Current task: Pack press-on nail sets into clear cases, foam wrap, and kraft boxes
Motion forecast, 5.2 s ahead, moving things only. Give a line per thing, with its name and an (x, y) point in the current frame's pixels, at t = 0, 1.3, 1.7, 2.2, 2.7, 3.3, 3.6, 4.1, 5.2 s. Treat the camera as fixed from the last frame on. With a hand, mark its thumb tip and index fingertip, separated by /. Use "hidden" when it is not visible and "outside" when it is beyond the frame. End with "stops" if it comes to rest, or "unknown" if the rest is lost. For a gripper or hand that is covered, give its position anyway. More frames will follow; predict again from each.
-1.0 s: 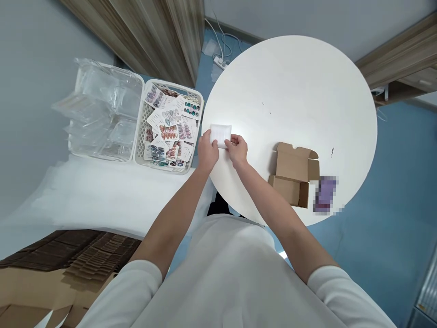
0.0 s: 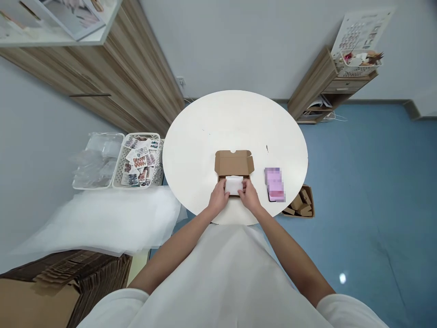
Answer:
brown kraft mailer box: (234, 176) (233, 180) (231, 176) (231, 178) (232, 182) (231, 187) (231, 188) (231, 190) (230, 191)
left hand: (227, 193)/(228, 181) (228, 208)/(232, 195) (227, 199)/(229, 188) (213, 179)/(208, 172) (215, 184)/(213, 169) (211, 184)/(215, 185) (222, 193)/(216, 191) (220, 197)/(213, 193) (219, 211)/(217, 193)
right hand: (240, 191)/(241, 184) (249, 169)/(248, 166) (246, 168)/(244, 167) (248, 168)/(248, 173) (251, 181)/(245, 170) (255, 181)/(247, 178) (249, 188)/(250, 183) (247, 194)/(250, 188) (243, 209)/(246, 193)

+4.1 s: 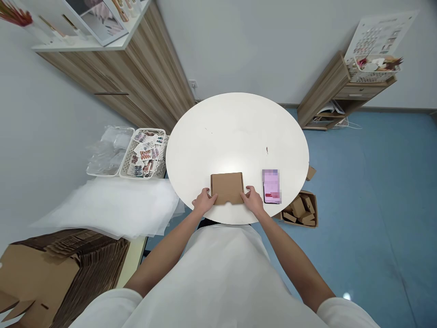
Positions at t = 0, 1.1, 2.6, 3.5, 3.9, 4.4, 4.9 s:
left hand: (216, 194)/(209, 190) (213, 207)/(213, 189) (205, 181)/(207, 175) (206, 190)/(208, 184) (212, 197)/(212, 191) (215, 202)/(211, 194) (212, 199)/(207, 192)
right hand: (242, 193)/(246, 188) (237, 208)/(241, 192) (237, 186)/(237, 183) (236, 195)/(238, 188) (238, 203)/(241, 199) (237, 204)/(242, 195) (237, 202)/(243, 192)

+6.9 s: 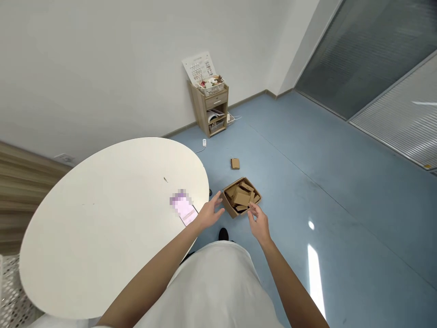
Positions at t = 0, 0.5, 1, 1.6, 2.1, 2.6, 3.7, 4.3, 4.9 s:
press-on nail set card: hidden hidden hidden hidden outside outside outside outside (112, 275)
left hand: (224, 209)/(219, 191) (142, 264)/(144, 246) outside outside outside outside outside (14, 306)/(23, 294) (112, 274)/(118, 266)
right hand: (249, 212)/(249, 203) (171, 244)/(170, 235) outside/(59, 320) outside outside outside outside (35, 285)/(56, 270) (129, 263)/(136, 248)

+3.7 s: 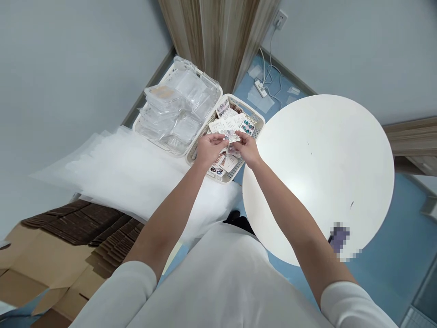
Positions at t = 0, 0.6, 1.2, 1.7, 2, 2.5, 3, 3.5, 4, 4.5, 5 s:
press-on nail set card: (231, 138) (299, 210) (333, 274) (341, 281) (339, 282) (337, 279) (325, 263) (289, 212) (260, 181) stops
left hand: (230, 142)/(226, 138) (288, 210)/(284, 198) (327, 266)/(317, 251) (331, 272)/(321, 261) (327, 288)/(330, 256) (321, 284)/(326, 253) (310, 267)/(316, 240) (276, 217)/(282, 197) (251, 185)/(257, 170) (250, 193)/(252, 175) (251, 194)/(251, 175)
right hand: (233, 144)/(235, 133) (304, 214)/(299, 203) (337, 275)/(329, 254) (346, 281)/(336, 262) (345, 274)/(332, 263) (328, 283)/(337, 260) (320, 269)/(328, 247) (288, 221)/(294, 202) (262, 190)/(266, 175) (264, 203)/(269, 186) (262, 205)/(269, 188)

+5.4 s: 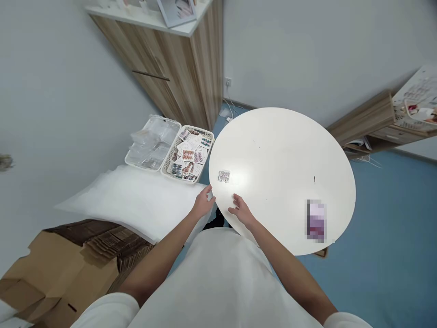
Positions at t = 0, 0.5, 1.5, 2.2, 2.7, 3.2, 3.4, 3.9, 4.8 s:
clear hinged plastic case: hidden hidden hidden hidden (168, 140) (150, 151) (157, 185) (214, 246) (302, 241)
left hand: (214, 198)/(212, 185) (204, 226)/(200, 215) (156, 228)/(153, 216) (158, 151)/(157, 147) (166, 147)/(162, 141) (149, 161)/(139, 154) (152, 194)/(145, 179) (206, 259)/(200, 226) (299, 262)/(295, 229)
right hand: (229, 209)/(233, 194) (236, 224)/(233, 214) (174, 218)/(175, 208) (176, 144)/(174, 133) (173, 141)/(170, 130) (159, 152)/(159, 143) (164, 187)/(167, 172) (222, 258)/(226, 237) (311, 249)/(309, 242)

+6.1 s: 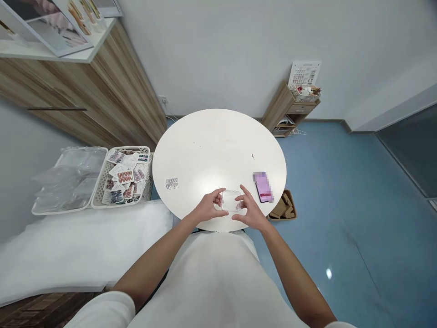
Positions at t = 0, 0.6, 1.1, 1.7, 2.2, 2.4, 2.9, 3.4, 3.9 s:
clear hinged plastic case: (231, 200) (236, 194) (238, 189) (237, 192) (228, 194) (228, 195) (228, 197) (227, 193) (227, 193)
left hand: (228, 215)/(227, 191) (238, 206)/(233, 186) (237, 197)/(231, 181) (234, 205)/(231, 198) (228, 208)/(223, 201) (226, 208)/(220, 201) (225, 210)/(221, 202) (224, 213)/(220, 200) (224, 214)/(219, 202)
right hand: (235, 217)/(237, 204) (243, 207)/(243, 195) (245, 196)/(245, 186) (246, 177)/(242, 181) (239, 206)/(237, 195) (238, 207)/(236, 197) (235, 210)/(235, 198) (236, 211)/(236, 198) (238, 212)/(237, 199)

